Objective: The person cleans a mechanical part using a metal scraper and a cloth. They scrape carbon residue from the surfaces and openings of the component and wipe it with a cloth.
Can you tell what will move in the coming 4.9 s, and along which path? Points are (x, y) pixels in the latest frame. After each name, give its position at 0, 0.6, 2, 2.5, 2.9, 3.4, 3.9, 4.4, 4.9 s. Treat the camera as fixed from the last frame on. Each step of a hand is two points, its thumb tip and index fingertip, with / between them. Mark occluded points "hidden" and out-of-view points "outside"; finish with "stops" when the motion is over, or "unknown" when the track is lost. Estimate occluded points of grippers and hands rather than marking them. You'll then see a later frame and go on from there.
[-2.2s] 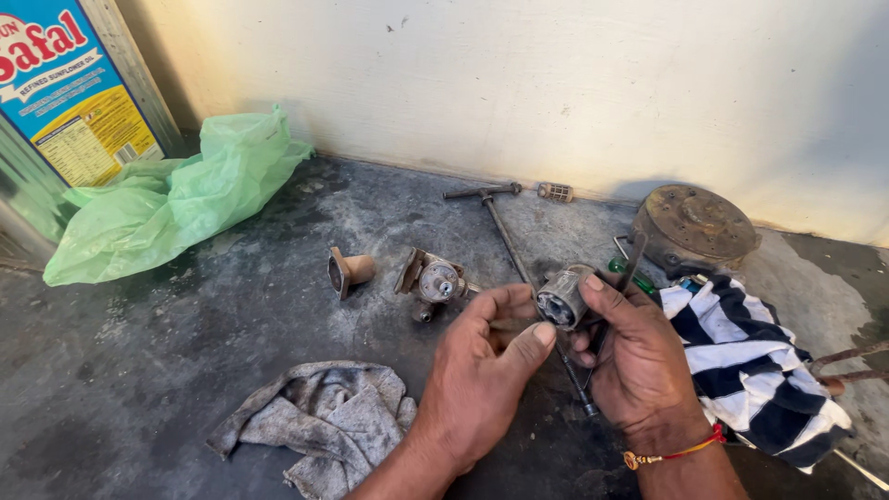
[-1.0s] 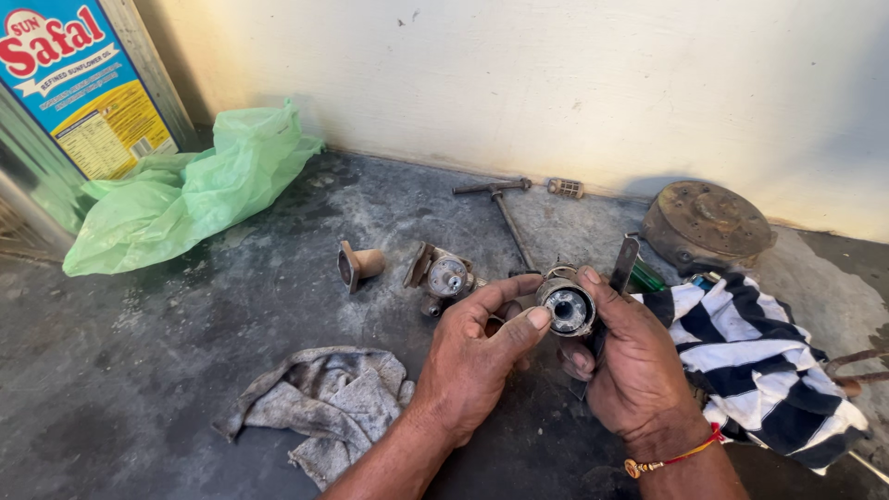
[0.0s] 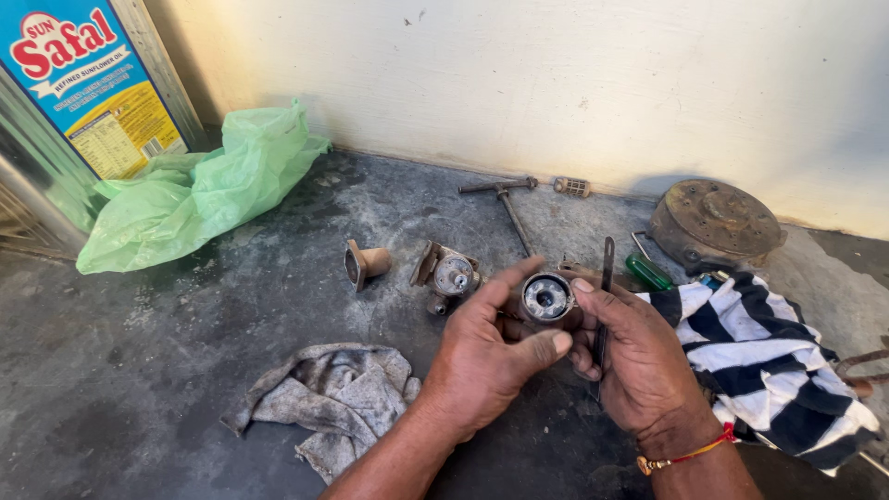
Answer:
cylindrical metal carburetor part: (547, 301) (531, 352) (531, 344) (534, 346) (534, 349) (535, 345) (529, 346) (529, 341) (525, 338)
flat metal scraper blade: (604, 299) (651, 298) (617, 280) (595, 273) (576, 278) (585, 272) (571, 276) (615, 275) (588, 290)
left hand: (567, 340)/(541, 267) (538, 391)/(536, 336) (542, 395)/(520, 328) (541, 391)/(512, 334) (541, 390)/(518, 332) (539, 392)/(518, 338) (540, 385)/(518, 328) (537, 383)/(524, 322) (542, 379)/(517, 327)
right hand: (583, 288)/(560, 286) (661, 258)/(604, 263) (559, 304)/(567, 286) (541, 312)/(539, 308) (537, 313)/(533, 312) (536, 313)/(530, 311) (538, 318)/(532, 313) (568, 311)/(565, 308) (552, 328)/(552, 328)

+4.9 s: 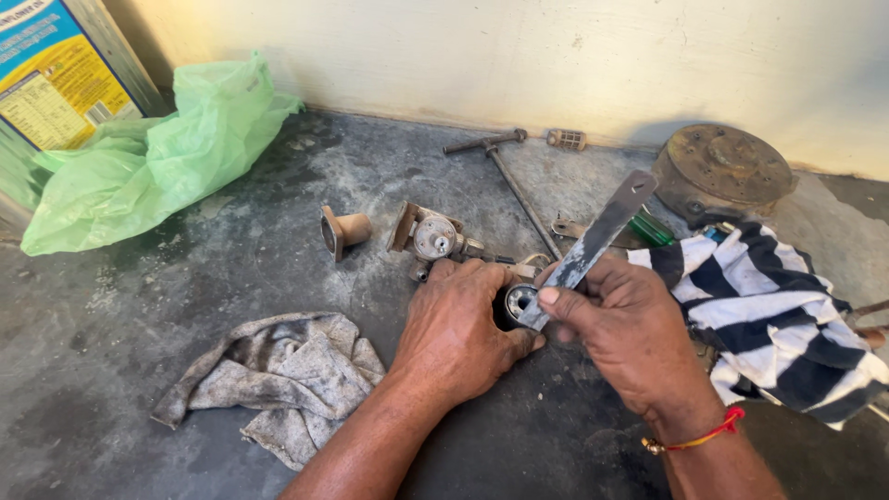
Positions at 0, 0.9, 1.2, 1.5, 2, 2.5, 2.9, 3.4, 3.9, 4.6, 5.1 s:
cylindrical metal carburetor part: (520, 304) (513, 301) (512, 303) (523, 308) (526, 304) (526, 305) (527, 307) (529, 307) (528, 308) (530, 308) (527, 287)
flat metal scraper blade: (589, 249) (587, 248) (581, 252) (615, 241) (588, 232) (584, 227) (583, 230) (577, 229) (577, 227) (631, 226) (651, 218)
left hand: (539, 347)/(511, 293) (533, 341)/(510, 287) (544, 340)/(509, 289) (545, 351)/(523, 277) (545, 349)/(522, 285) (545, 346)/(522, 283) (543, 348)/(519, 284) (541, 347)/(519, 280) (541, 348)/(517, 281) (543, 346)/(526, 266) (539, 342)/(512, 266)
right hand: (550, 293)/(550, 292) (549, 285)/(550, 287) (543, 291)/(544, 291) (564, 279)/(565, 277) (537, 269)/(539, 276) (538, 275)/(535, 272) (534, 277)/(530, 275) (530, 281)/(523, 276) (530, 280)/(528, 280) (573, 265)/(573, 256) (585, 258)/(585, 245)

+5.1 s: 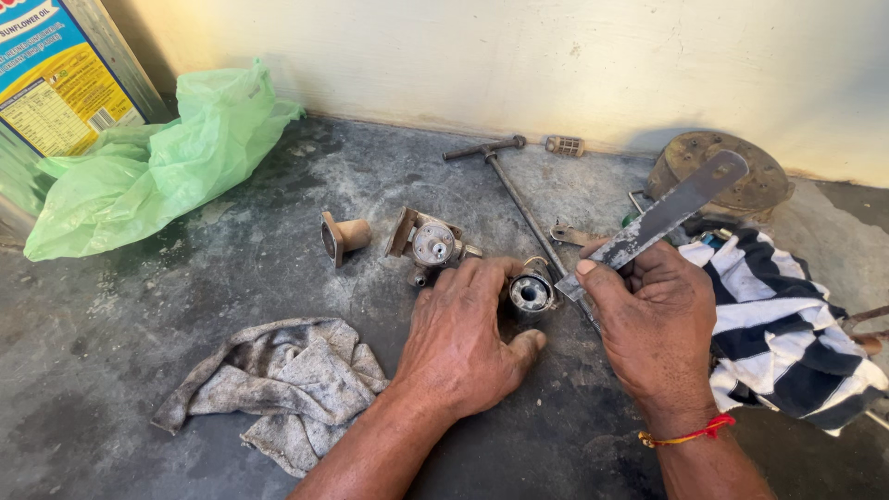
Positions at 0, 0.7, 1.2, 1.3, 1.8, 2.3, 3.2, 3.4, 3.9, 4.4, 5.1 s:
cylindrical metal carburetor part: (529, 293) (538, 306) (519, 305) (520, 307) (532, 321) stops
flat metal scraper blade: (653, 225) (646, 232) (623, 241) (644, 230) (601, 234) (575, 238) (572, 239) (571, 237) (576, 239) (589, 240) (586, 236)
left hand: (541, 348)/(514, 272) (543, 341)/(514, 249) (547, 344)/(508, 254) (546, 346)/(509, 294) (551, 366)/(506, 314) (544, 360)/(512, 310) stops
right hand: (587, 265)/(587, 251) (596, 275)/(585, 276) (587, 273)/(577, 273) (589, 264)/(584, 262) (548, 275)/(556, 271) (533, 284)/(534, 283) (534, 292)/(532, 295) (528, 289)/(527, 295) (536, 293)/(533, 293) (545, 292)/(548, 292) (543, 294)/(540, 291)

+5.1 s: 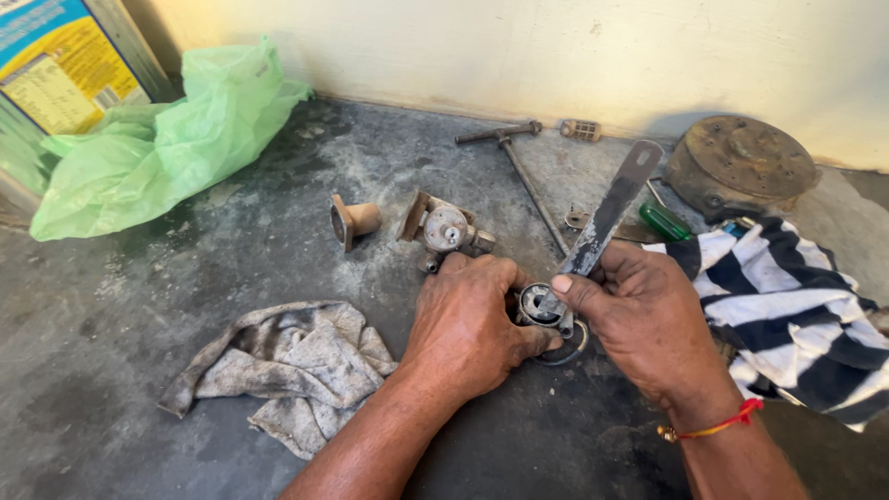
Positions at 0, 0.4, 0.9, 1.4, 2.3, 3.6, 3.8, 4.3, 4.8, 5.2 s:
flat metal scraper blade: (604, 222) (597, 221) (594, 219) (593, 216) (591, 214) (602, 218) (595, 221) (642, 214) (612, 234) (610, 231)
right hand: (558, 282)/(554, 279) (554, 285)/(542, 272) (549, 283)/(537, 275) (550, 286)/(543, 279) (545, 283)/(542, 278) (548, 274)/(558, 277) (548, 274)/(556, 279) (575, 268)/(578, 267) (562, 289)/(566, 275) (566, 284)/(572, 286)

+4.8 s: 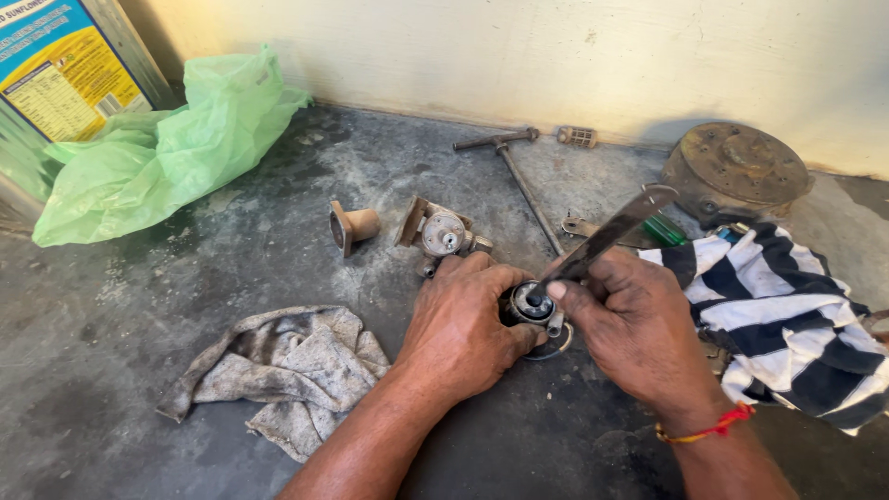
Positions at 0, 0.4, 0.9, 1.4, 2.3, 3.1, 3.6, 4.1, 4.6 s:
right hand: (555, 294)/(558, 281) (558, 289)/(564, 291) (560, 288)/(561, 290) (553, 284)/(558, 286) (552, 288)/(553, 289) (551, 289)/(552, 291) (549, 288)/(547, 290) (550, 284)/(549, 282) (554, 275)/(557, 283)

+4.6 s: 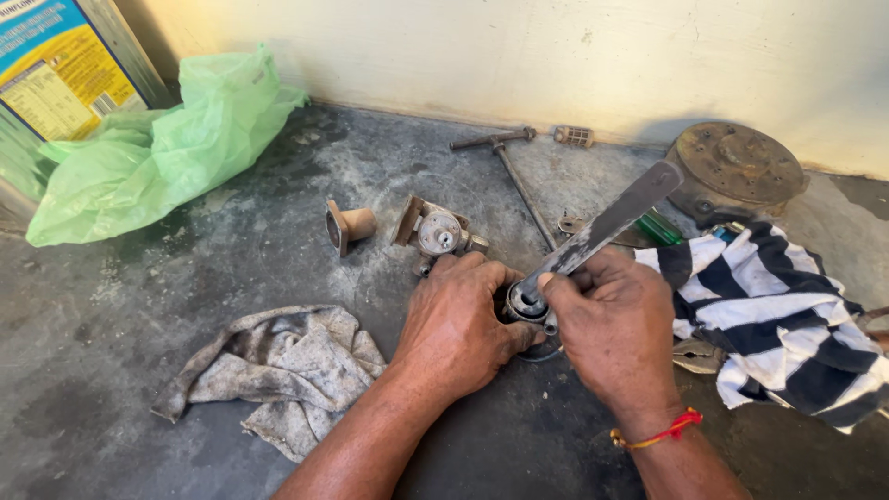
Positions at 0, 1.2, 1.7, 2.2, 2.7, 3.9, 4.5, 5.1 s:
flat metal scraper blade: (600, 229) (592, 232) (672, 221) (594, 247) (640, 217) (591, 221) (594, 226) (599, 228)
left hand: (541, 342)/(513, 287) (537, 339)/(516, 288) (539, 346)/(518, 264) (511, 327)/(511, 259) (544, 323)/(514, 271) (542, 339)/(518, 286) stops
right hand: (550, 274)/(554, 281) (547, 275)/(544, 278) (603, 251)/(602, 251) (566, 288)/(566, 301) (584, 261)/(576, 267) (547, 271)/(544, 283) (549, 276)/(548, 289) (552, 273)/(553, 287)

